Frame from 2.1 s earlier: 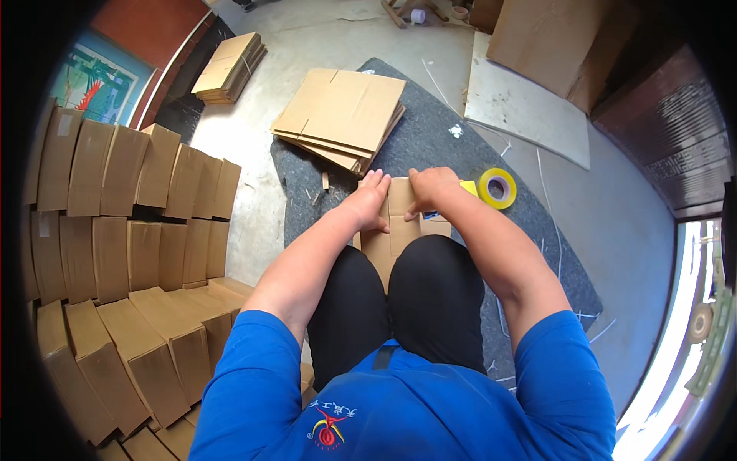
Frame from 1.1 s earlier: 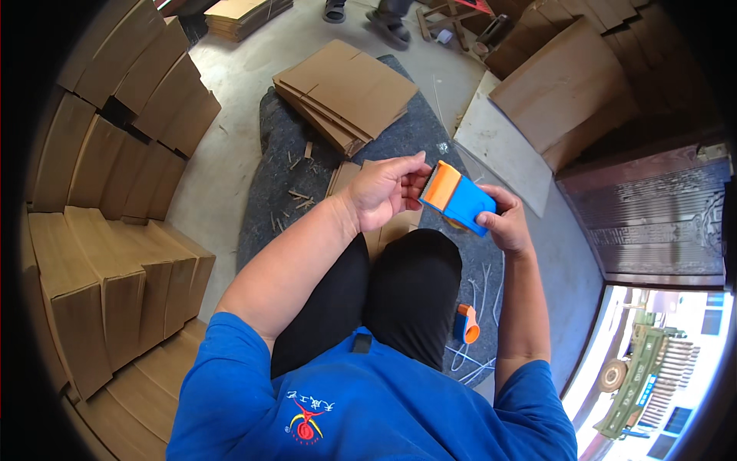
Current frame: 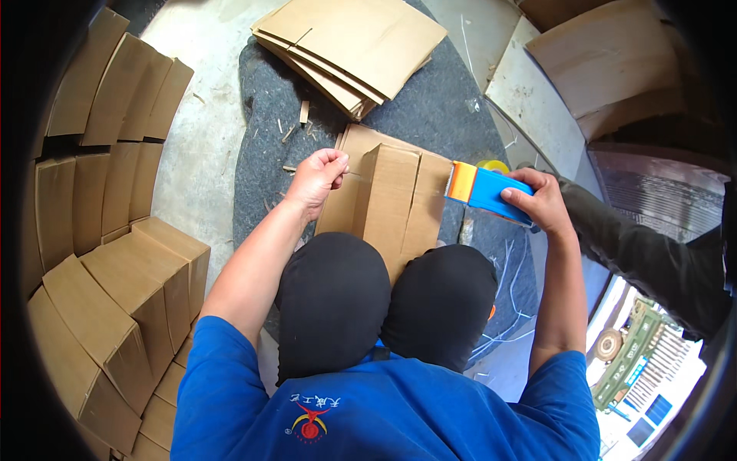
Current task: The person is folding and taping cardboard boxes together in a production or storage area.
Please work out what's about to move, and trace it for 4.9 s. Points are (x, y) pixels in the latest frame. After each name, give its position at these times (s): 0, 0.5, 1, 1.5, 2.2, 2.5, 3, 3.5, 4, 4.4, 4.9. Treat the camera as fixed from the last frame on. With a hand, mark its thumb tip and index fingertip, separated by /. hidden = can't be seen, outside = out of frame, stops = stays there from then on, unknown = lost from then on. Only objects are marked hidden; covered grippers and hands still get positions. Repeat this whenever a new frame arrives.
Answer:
brown cardboard box: (397, 207) (397, 207) (398, 211) (406, 211) (428, 203) (413, 270) stops
blue and orange tape dispenser: (489, 191) (480, 191) (480, 194) (510, 202) (465, 193) (470, 202) (465, 204) (553, 277) (515, 323) (470, 284) (449, 268)
left hand: (347, 158)/(347, 161) (351, 163)/(345, 152) (448, 158)/(449, 160) (441, 165)/(442, 170) (440, 163)/(443, 168) (379, 98)/(384, 100) (341, 171)/(332, 157) (520, 209)/(515, 219) (464, 309)/(478, 311) (331, 240)/(332, 239) (343, 218)/(343, 221)
right hand: (502, 192)/(505, 185) (492, 192)/(493, 184) (491, 196)/(491, 187) (521, 203)/(520, 197) (459, 189)/(469, 191) (440, 200)/(443, 168) (459, 201)/(471, 199) (583, 302)/(586, 260) (536, 336)/(533, 302) (480, 289)/(482, 269) (463, 270)/(465, 255)

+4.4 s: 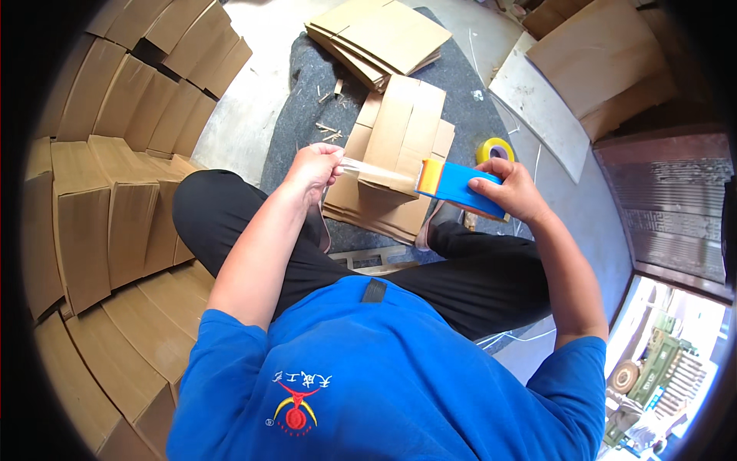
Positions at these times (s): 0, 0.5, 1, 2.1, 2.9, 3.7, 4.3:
brown cardboard box: (402, 133) (402, 133) (402, 133) (407, 138) (406, 139) (403, 154) (401, 160)
blue and orange tape dispenser: (463, 187) (447, 191) (447, 191) (444, 195) (424, 238) (490, 188) (445, 160)
left hand: (346, 152)/(347, 154) (359, 156)/(359, 161) (345, 170)/(345, 155) (390, 205)/(393, 163) (392, 124)/(380, 100) (343, 126)/(341, 130) (369, 118)/(406, 137)
right hand: (471, 185)/(473, 178) (459, 189)/(462, 183) (457, 189)/(459, 183) (451, 196)/(460, 191) (390, 239)/(391, 237) (468, 185)/(471, 172) (461, 162)/(462, 148)

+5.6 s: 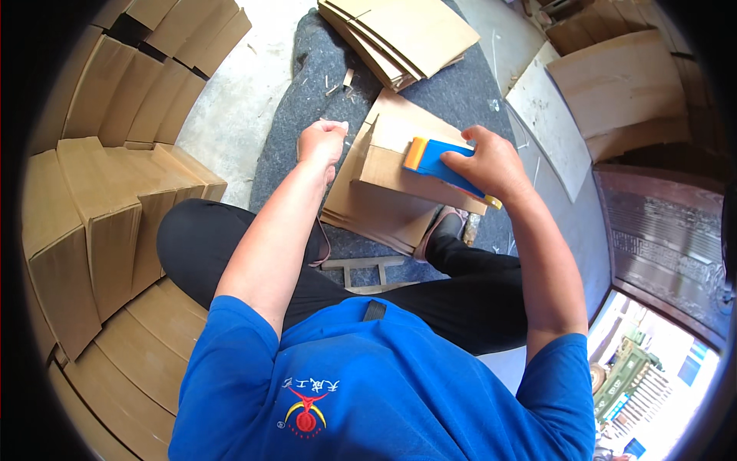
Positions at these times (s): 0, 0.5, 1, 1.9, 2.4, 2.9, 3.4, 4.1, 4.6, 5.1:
brown cardboard box: (415, 173) (415, 173) (417, 175) (450, 174) (425, 172) (430, 174) (439, 177) (453, 173) (431, 174) (426, 176)
blue and orange tape dispenser: (449, 166) (441, 164) (452, 170) (530, 208) (541, 212) (545, 214) (523, 207) (491, 208) (506, 222) (478, 224)
left hand: (348, 124)/(343, 127) (327, 150)/(318, 154) (383, 128)/(372, 127) (398, 135)/(406, 107) (477, 196)/(476, 152) (473, 194)/(486, 159) (474, 208)/(491, 165) (462, 192)/(478, 184) (446, 193)/(450, 165) (380, 145)/(367, 138)
right hand: (450, 157)/(470, 136) (445, 157)/(462, 138) (449, 161)/(469, 155) (534, 207)/(537, 194) (548, 213)/(550, 197) (551, 215)/(554, 197) (524, 205)/(530, 194) (465, 204)/(468, 181) (480, 217)/(483, 180) (461, 221)/(474, 187)

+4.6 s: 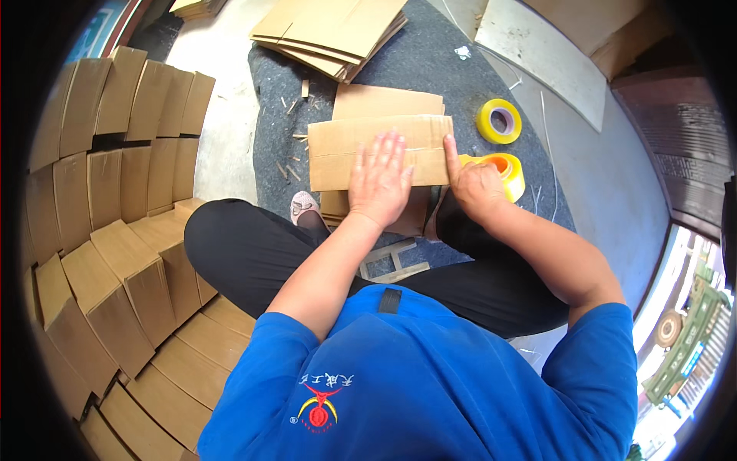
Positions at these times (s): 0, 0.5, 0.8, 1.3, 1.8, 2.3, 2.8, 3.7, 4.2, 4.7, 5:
brown cardboard box: (378, 156) (376, 161) (354, 151) (232, 143) (197, 161) (191, 175) (192, 171) (204, 177) stops
blue and orange tape dispenser: (495, 176) (469, 187) (465, 193) (402, 164) (320, 168) (262, 195) (329, 135) (486, 168) (481, 162) (421, 173) (437, 187)
brown cardboard box: (386, 104) (386, 104) (386, 104) (386, 104) (386, 104) (386, 104) (386, 104) (382, 157) (375, 155) (391, 181) (391, 183)
left hand: (407, 168)/(400, 138) (328, 146)/(323, 142) (280, 103)/(298, 121) (209, 124)/(205, 99) (187, 123)/(179, 135) (214, 172)/(202, 181) (240, 157)/(224, 144) (344, 174)/(328, 166) (342, 186)/(346, 171) (404, 198)/(384, 170) (390, 193)/(382, 176)
right hand: (464, 180)/(451, 138) (448, 189)/(453, 148) (442, 193)/(440, 168) (341, 117)/(366, 107) (282, 144)/(297, 134) (237, 178)/(256, 175) (317, 117)/(336, 113) (498, 176)/(512, 133) (493, 153)/(485, 131) (391, 164)/(424, 164) (402, 170)/(424, 161)

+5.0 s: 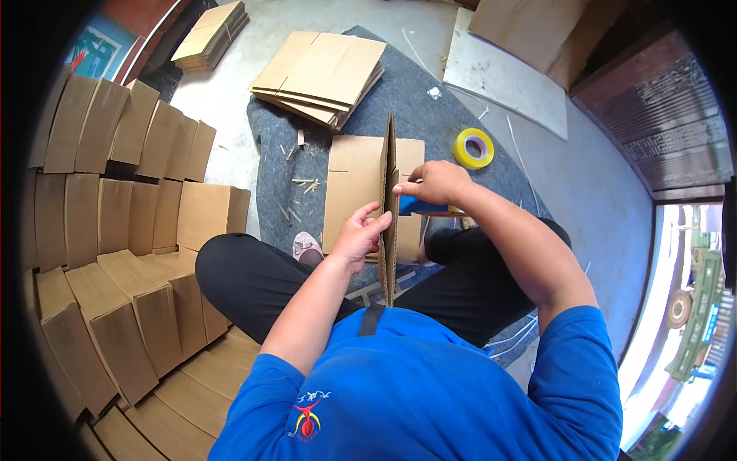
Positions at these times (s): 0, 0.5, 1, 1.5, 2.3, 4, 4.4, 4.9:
blue and orange tape dispenser: (428, 204) (459, 146) (439, 140) (436, 148) (435, 147) (434, 202) (438, 216) (416, 157)
brown cardboard box: (388, 207) (369, 181) (347, 166) (341, 160) (347, 174) (351, 193) stops
left hand: (389, 213)/(379, 204) (335, 221)/(324, 188) (342, 217)/(345, 192) (365, 203)/(358, 188) (355, 154)/(355, 134) (341, 142)/(325, 127) (350, 170)/(335, 150) (353, 199)/(345, 175)
right hand: (397, 191)/(414, 185) (414, 137)/(422, 135) (379, 123)/(390, 125) (376, 124)/(388, 132) (374, 122)/(388, 132) (364, 215)/(382, 175) (368, 230)/(385, 189) (401, 152)/(416, 133)

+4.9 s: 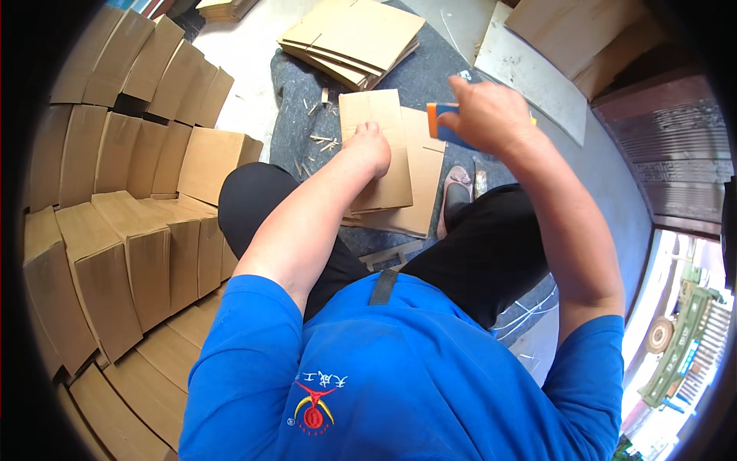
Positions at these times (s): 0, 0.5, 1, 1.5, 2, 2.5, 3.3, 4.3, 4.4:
blue and orange tape dispenser: (461, 126) (459, 61) (440, 93) (427, 98) (428, 105) (428, 105) (460, 109) (452, 100) (454, 94)
left hand: (378, 160)/(373, 136) (376, 161)/(369, 160) (391, 59)/(407, 78) (336, 105)/(339, 109) (344, 122)/(346, 126) (344, 110)/(343, 104) (382, 101)/(369, 107) (336, 96)/(337, 95) (346, 88)/(351, 89)
right hand: (447, 118)/(464, 103) (470, 58)/(474, 50) (454, 82)/(454, 69) (427, 90)/(433, 72) (428, 96)/(434, 80) (427, 94)/(434, 82) (456, 103)/(462, 90) (459, 91)/(466, 79) (468, 85)/(472, 72)

